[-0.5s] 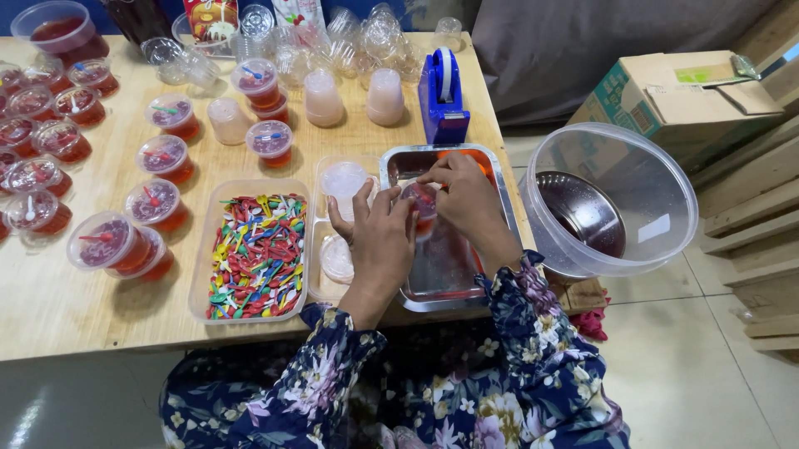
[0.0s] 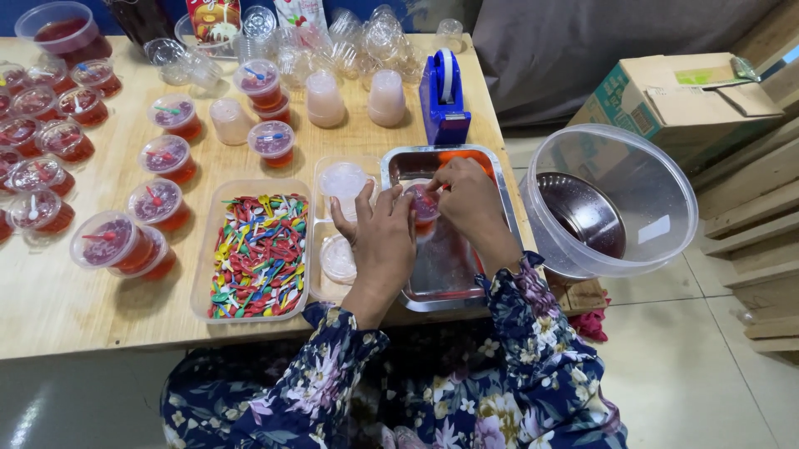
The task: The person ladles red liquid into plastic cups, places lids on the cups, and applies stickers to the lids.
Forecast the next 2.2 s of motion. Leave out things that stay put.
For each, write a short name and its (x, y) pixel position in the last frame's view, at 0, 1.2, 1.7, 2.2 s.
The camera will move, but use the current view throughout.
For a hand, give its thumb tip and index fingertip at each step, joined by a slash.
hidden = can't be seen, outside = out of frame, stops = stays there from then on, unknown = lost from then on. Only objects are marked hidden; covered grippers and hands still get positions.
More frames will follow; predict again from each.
lidded plastic cup of red liquid: (422, 207) (422, 204) (395, 176) (169, 153)
left hand: (412, 207)/(410, 196) (397, 214)/(409, 190) (373, 172)/(380, 151) (135, 151)/(146, 129)
right hand: (449, 189)/(431, 193) (433, 183)/(431, 180) (411, 152)/(408, 157) (182, 131)/(185, 134)

